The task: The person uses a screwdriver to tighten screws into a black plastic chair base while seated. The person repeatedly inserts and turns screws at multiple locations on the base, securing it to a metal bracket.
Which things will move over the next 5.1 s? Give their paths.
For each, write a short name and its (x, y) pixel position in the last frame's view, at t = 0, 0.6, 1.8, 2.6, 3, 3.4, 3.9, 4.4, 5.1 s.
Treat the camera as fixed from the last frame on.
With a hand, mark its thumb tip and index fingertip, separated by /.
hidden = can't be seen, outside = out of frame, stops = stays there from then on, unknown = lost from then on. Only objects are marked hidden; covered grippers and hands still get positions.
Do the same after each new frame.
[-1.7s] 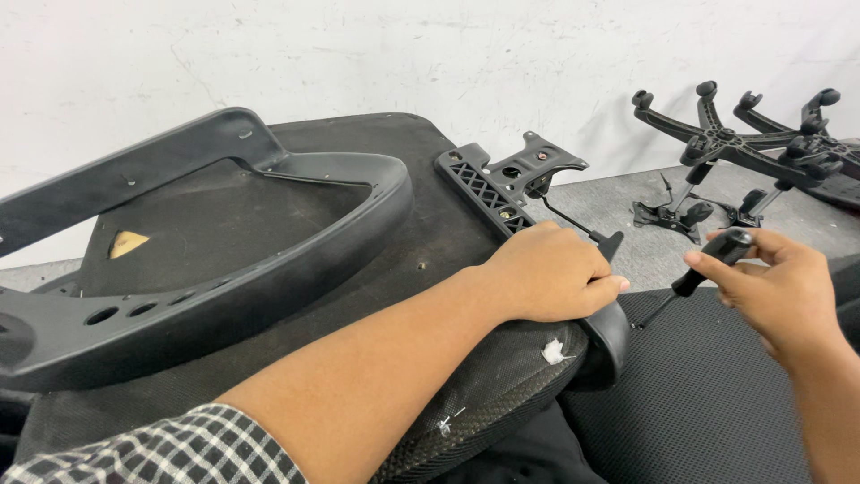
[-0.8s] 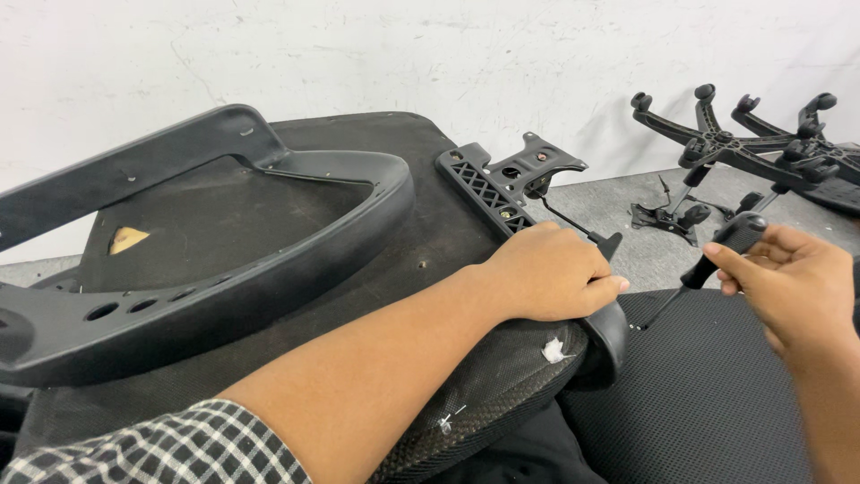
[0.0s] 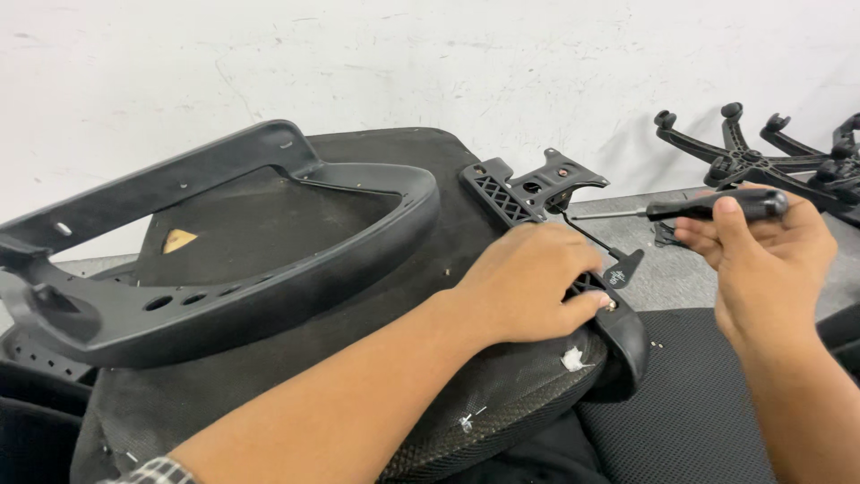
black-handled screwdriver: (672, 210) (537, 187) (544, 194) (509, 171) (498, 151) (481, 145) (468, 133) (451, 133) (440, 127)
black plastic loop armrest: (231, 293) (228, 292) (236, 225) (250, 227) stops
small black screw: hidden hidden (421, 222) (373, 237) (375, 246) (371, 250) (389, 249) (395, 250) hidden
left hand: (601, 303)/(594, 277) (463, 237)/(423, 216) (444, 251)/(372, 251) (443, 272)/(414, 256) (442, 281)/(416, 263) (442, 281)/(414, 263) (444, 282)/(414, 262) (445, 282)/(421, 236) (453, 269)/(418, 235)
right hand: (726, 199)/(742, 194) (567, 191)/(585, 160) (575, 185)/(597, 158) (533, 151)/(552, 108) (515, 111)/(527, 78) (487, 111)/(495, 75) (458, 89)/(484, 49) (454, 89)/outside (429, 56)/(426, 10)

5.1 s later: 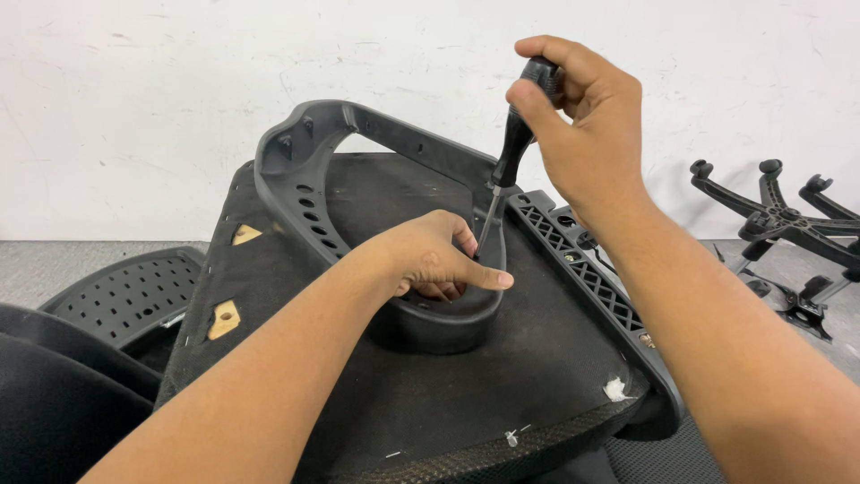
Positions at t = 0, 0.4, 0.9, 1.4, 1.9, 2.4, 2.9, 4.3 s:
right hand: (511, 90)/(513, 50) (513, 96)/(519, 58) (530, 71)/(517, 66) (513, 91)/(510, 56) (514, 92)/(518, 60) (513, 71)/(516, 74) (522, 76)/(535, 94) (530, 73)/(533, 61)

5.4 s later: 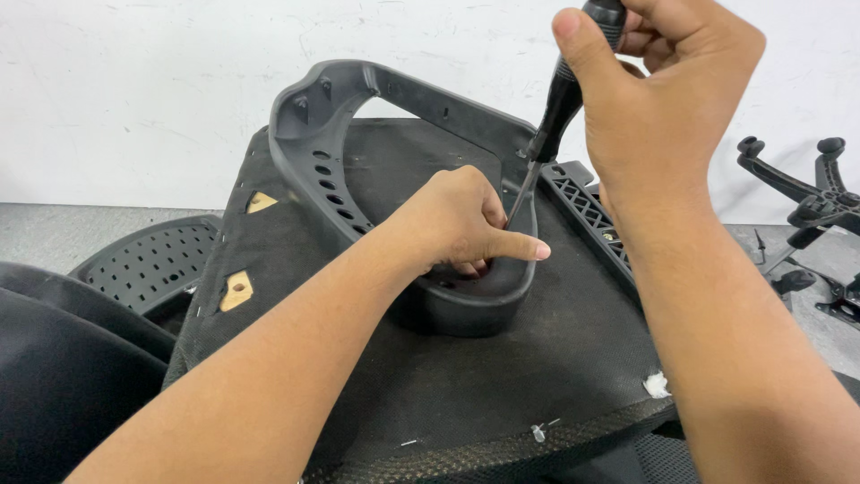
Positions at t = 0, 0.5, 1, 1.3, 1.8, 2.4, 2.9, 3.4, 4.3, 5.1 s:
black-handled screwdriver: (560, 110) (567, 115) (564, 115) (568, 116) (567, 116) (568, 117) (572, 114) (574, 117) (570, 117) (578, 123)
left hand: (537, 260)/(484, 256) (534, 263)/(494, 248) (533, 262)/(496, 240) (528, 263)/(492, 249) (530, 260)/(494, 248) (530, 259)/(496, 235) (528, 259)/(495, 229) (529, 260)/(497, 232) (529, 258)/(497, 231) (527, 268)/(493, 240)
right hand: (575, 16)/(577, 13) (575, 21)/outside (574, 20)/outside (628, 33)/(602, 13) (627, 36)/(605, 27) (589, 14)/outside (594, 13)/outside (600, 15)/outside (607, 14)/(603, 4) (622, 10)/(616, 18)

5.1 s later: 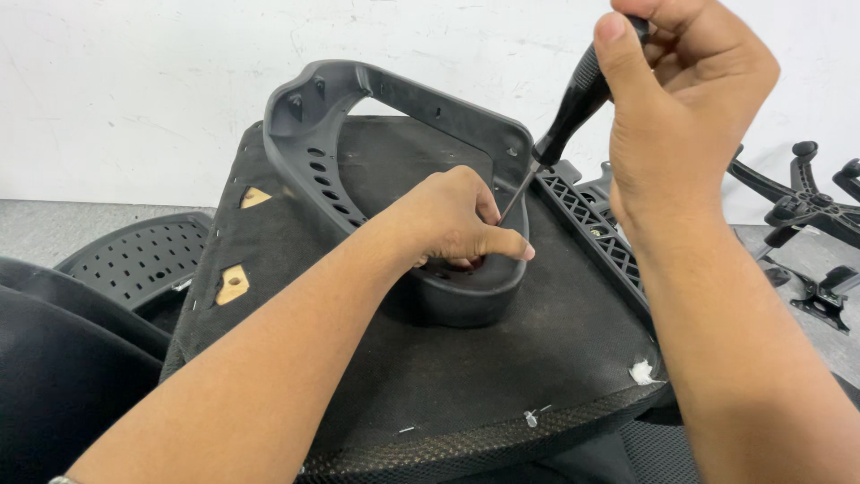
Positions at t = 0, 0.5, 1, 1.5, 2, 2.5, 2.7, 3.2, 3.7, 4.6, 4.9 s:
left hand: (519, 261)/(486, 234) (524, 260)/(489, 230) (523, 256)/(489, 231) (525, 264)/(488, 228) (524, 266)/(489, 227) (525, 267)/(490, 231) (525, 267)/(490, 230) (525, 267)/(490, 230) (520, 264)/(488, 230) (513, 276)/(480, 234) (523, 280)/(478, 236)
right hand: (608, 6)/(602, 14) (605, 24)/(593, 18) (614, 30)/(593, 20) (615, 37)/(606, 19) (585, 19)/(589, 4) (584, 15)/(594, 10) (608, 38)/(596, 33) (613, 40)/(599, 21) (604, 32)/outside (596, 39)/(585, 6) (586, 39)/outside

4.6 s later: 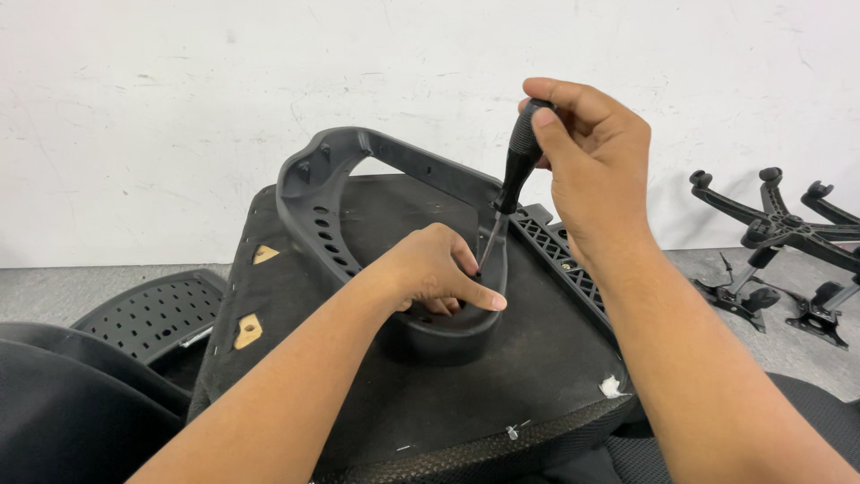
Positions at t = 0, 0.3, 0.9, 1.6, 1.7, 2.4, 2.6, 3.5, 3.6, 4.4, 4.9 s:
black-handled screwdriver: (513, 183) (515, 185) (524, 182) (520, 181) (518, 182) (511, 186) (513, 188) (512, 181) (531, 184) (578, 212) (563, 246)
left hand: (493, 310)/(464, 272) (501, 312)/(462, 274) (511, 316)/(464, 297) (507, 320)/(469, 289) (505, 321)/(467, 288) (503, 322)/(466, 301) (506, 325)/(465, 303) (509, 322)/(466, 286) (514, 321)/(463, 282) (469, 283)/(479, 282) (479, 283)/(466, 287)
right hand: (537, 114)/(525, 90) (527, 116)/(525, 86) (556, 124)/(545, 95) (521, 113)/(531, 83) (521, 113)/(527, 83) (526, 111)/(526, 82) (520, 104)/(523, 83) (516, 144)/(535, 90) (543, 137)/(569, 86) (613, 177)/(652, 149) (599, 219)/(626, 211)

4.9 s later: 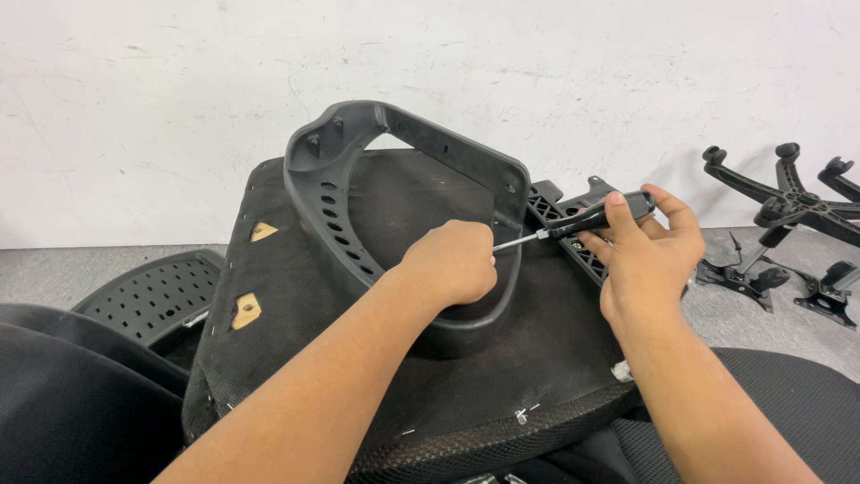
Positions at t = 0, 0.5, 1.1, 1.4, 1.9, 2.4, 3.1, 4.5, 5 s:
black-handled screwdriver: (575, 225) (578, 223) (576, 224) (577, 225) (581, 220) (581, 211) (585, 210) (574, 216) (572, 216)
left hand: (488, 263)/(475, 267) (495, 268)/(482, 265) (483, 256)/(492, 256) (485, 256)/(490, 259) (488, 240)/(490, 236) (480, 208)/(480, 196) (474, 210)/(471, 202) stops
right hand: (615, 197)/(643, 188) (613, 197)/(638, 187) (609, 198)/(631, 188) (610, 198)/(632, 188) (626, 197)/(653, 189) (649, 196)/(652, 197) (656, 199)/(653, 200) (659, 210)/(650, 194) (621, 211)/(643, 197)

